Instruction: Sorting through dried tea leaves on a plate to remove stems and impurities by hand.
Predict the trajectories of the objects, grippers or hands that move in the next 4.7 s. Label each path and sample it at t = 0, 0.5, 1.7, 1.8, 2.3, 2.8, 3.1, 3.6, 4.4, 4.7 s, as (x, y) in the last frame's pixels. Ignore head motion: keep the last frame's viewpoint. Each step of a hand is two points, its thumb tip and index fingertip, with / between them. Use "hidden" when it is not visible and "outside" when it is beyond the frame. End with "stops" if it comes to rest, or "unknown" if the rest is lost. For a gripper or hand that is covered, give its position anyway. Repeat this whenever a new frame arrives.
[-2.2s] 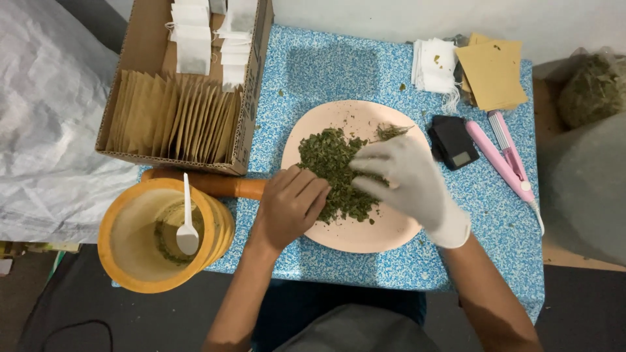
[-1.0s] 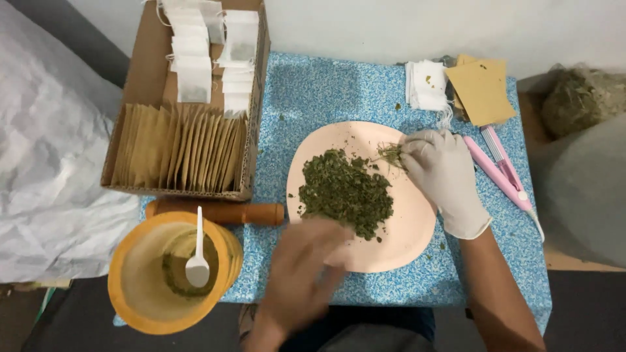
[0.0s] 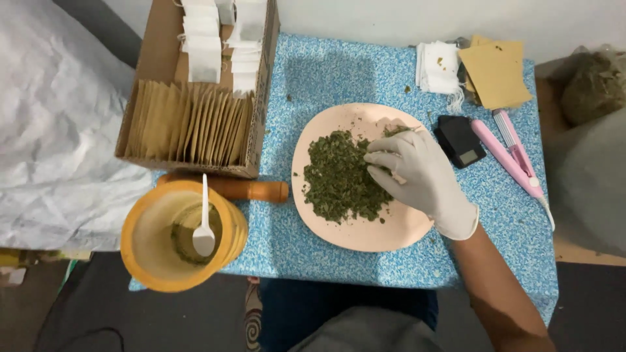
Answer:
right hand: (366, 166)/(371, 161) (346, 200)/(352, 187) (340, 207)/(337, 202) (339, 207)/(336, 202) (341, 205)/(338, 201) (345, 200)/(342, 197) (342, 203)/(342, 201) (340, 204)/(339, 202) (340, 205)/(339, 203) (394, 150)/(397, 153)

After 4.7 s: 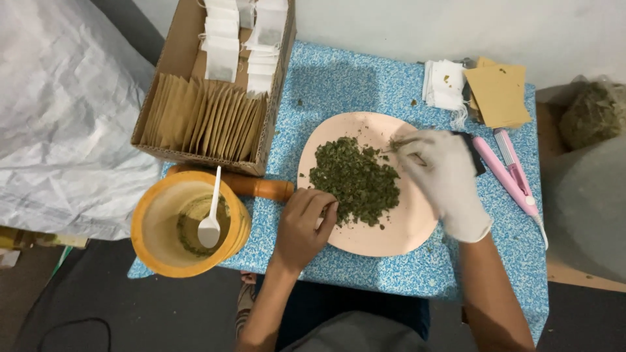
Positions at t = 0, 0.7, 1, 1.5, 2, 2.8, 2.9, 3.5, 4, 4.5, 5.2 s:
pile of dried green tea leaves: (353, 182) (353, 182) (351, 180) (343, 173) (338, 180) (342, 181) stops
left hand: (336, 201)/(337, 206) (338, 203)/(339, 206) (344, 208)/(340, 211) (334, 206)/(325, 223) (327, 206)/(315, 231) (330, 198)/(321, 219) (330, 200)/(321, 219) (340, 204)/(332, 210) (357, 220)/(356, 202) (357, 219)/(352, 201) (335, 199)/(336, 191)
right hand: (399, 153)/(402, 157) (415, 142)/(422, 146) (366, 177)/(369, 177) (348, 193)/(344, 189) (345, 175)/(348, 172) (354, 176)/(354, 170) (354, 177)/(356, 161) (357, 187)/(356, 178) (368, 187)/(365, 179) (363, 180)/(362, 173) (353, 183)/(353, 178)

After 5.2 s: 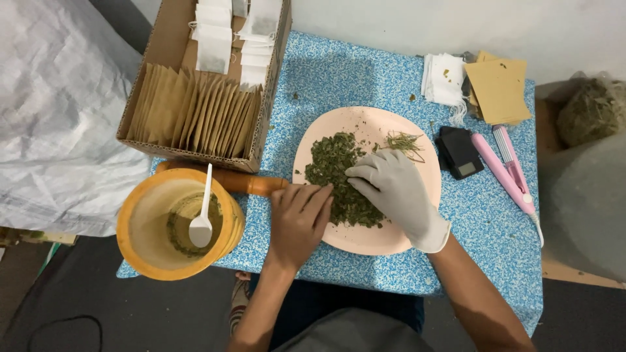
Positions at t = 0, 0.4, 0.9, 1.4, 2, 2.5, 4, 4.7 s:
left hand: (332, 198)/(332, 189) (332, 195)/(330, 188) (330, 196)/(327, 201) (326, 196)/(324, 202) (330, 200)/(329, 204) (323, 195)/(326, 193) (319, 201)/(319, 205) (328, 199)/(327, 200)
right hand: (349, 180)/(350, 175) (343, 187)/(345, 184) (339, 190)/(341, 188) (348, 182)/(348, 181) (334, 198)/(338, 193) (360, 174)/(366, 177) (337, 199)/(338, 191) (347, 185)/(347, 184)

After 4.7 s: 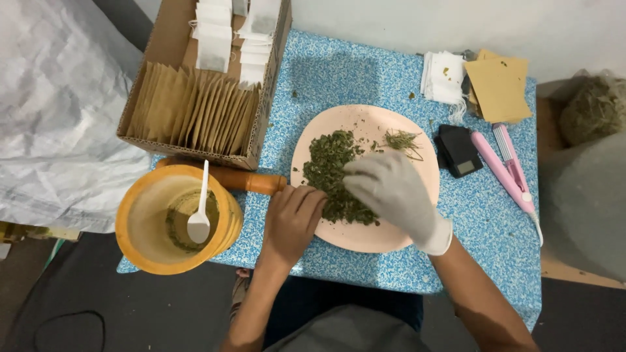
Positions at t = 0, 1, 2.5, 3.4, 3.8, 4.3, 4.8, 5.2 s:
pile of dried green tea leaves: (335, 175) (350, 180) (345, 178) (338, 169) (339, 170) (338, 169) (335, 172) (337, 175)
left hand: (325, 196)/(324, 197) (323, 204)/(334, 190) (337, 221)/(325, 217) (328, 204)/(331, 204) (327, 209)/(327, 209) (327, 209)/(327, 208) (325, 206)/(326, 206) (329, 208)/(327, 199)
right hand: (345, 182)/(345, 181) (412, 140)/(419, 139) (359, 191)/(365, 183) (337, 207)/(341, 205) (338, 208)/(342, 206) (336, 206)/(337, 203) (340, 199)/(331, 193) (343, 193)/(344, 194)

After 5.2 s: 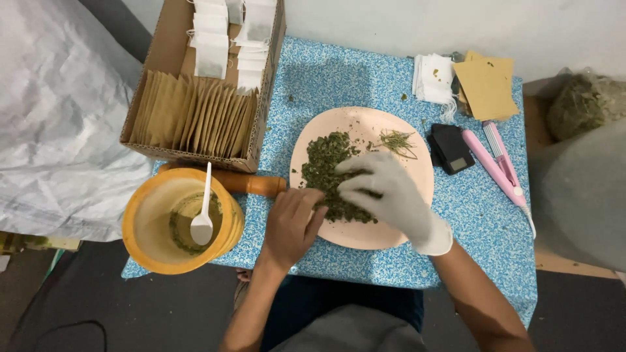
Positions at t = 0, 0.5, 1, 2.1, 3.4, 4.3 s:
pile of dried green tea leaves: (335, 174) (350, 178) (350, 178) (350, 163) (344, 174) (341, 173)
left hand: (328, 206)/(326, 198) (336, 219)/(338, 197) (332, 226)/(338, 196) (360, 180)/(358, 177) (335, 176)/(337, 174) (341, 179)/(342, 178)
right hand: (341, 191)/(342, 192) (405, 139)/(405, 139) (370, 163)/(370, 160) (363, 183)/(364, 180) (357, 188)/(356, 186) (345, 179)/(349, 176)

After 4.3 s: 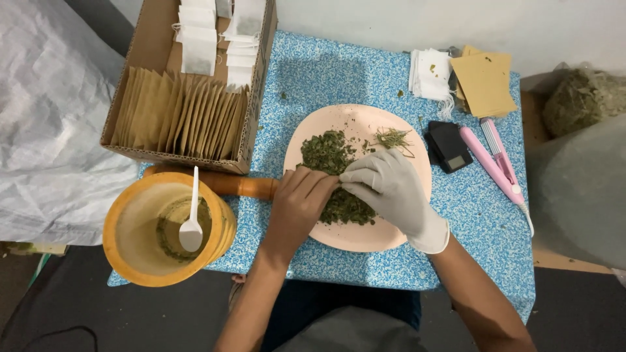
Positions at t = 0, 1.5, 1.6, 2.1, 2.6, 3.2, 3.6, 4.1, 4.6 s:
pile of dried green tea leaves: (337, 176) (335, 175) (337, 175) (353, 174) stops
right hand: (342, 181)/(346, 178) (340, 183)/(346, 178) (342, 182)/(347, 178) (353, 174)/(357, 176) (402, 143)/(407, 139) (402, 142)/(402, 140) (369, 172)/(367, 171) (366, 176)/(375, 177) (361, 176)/(362, 177)

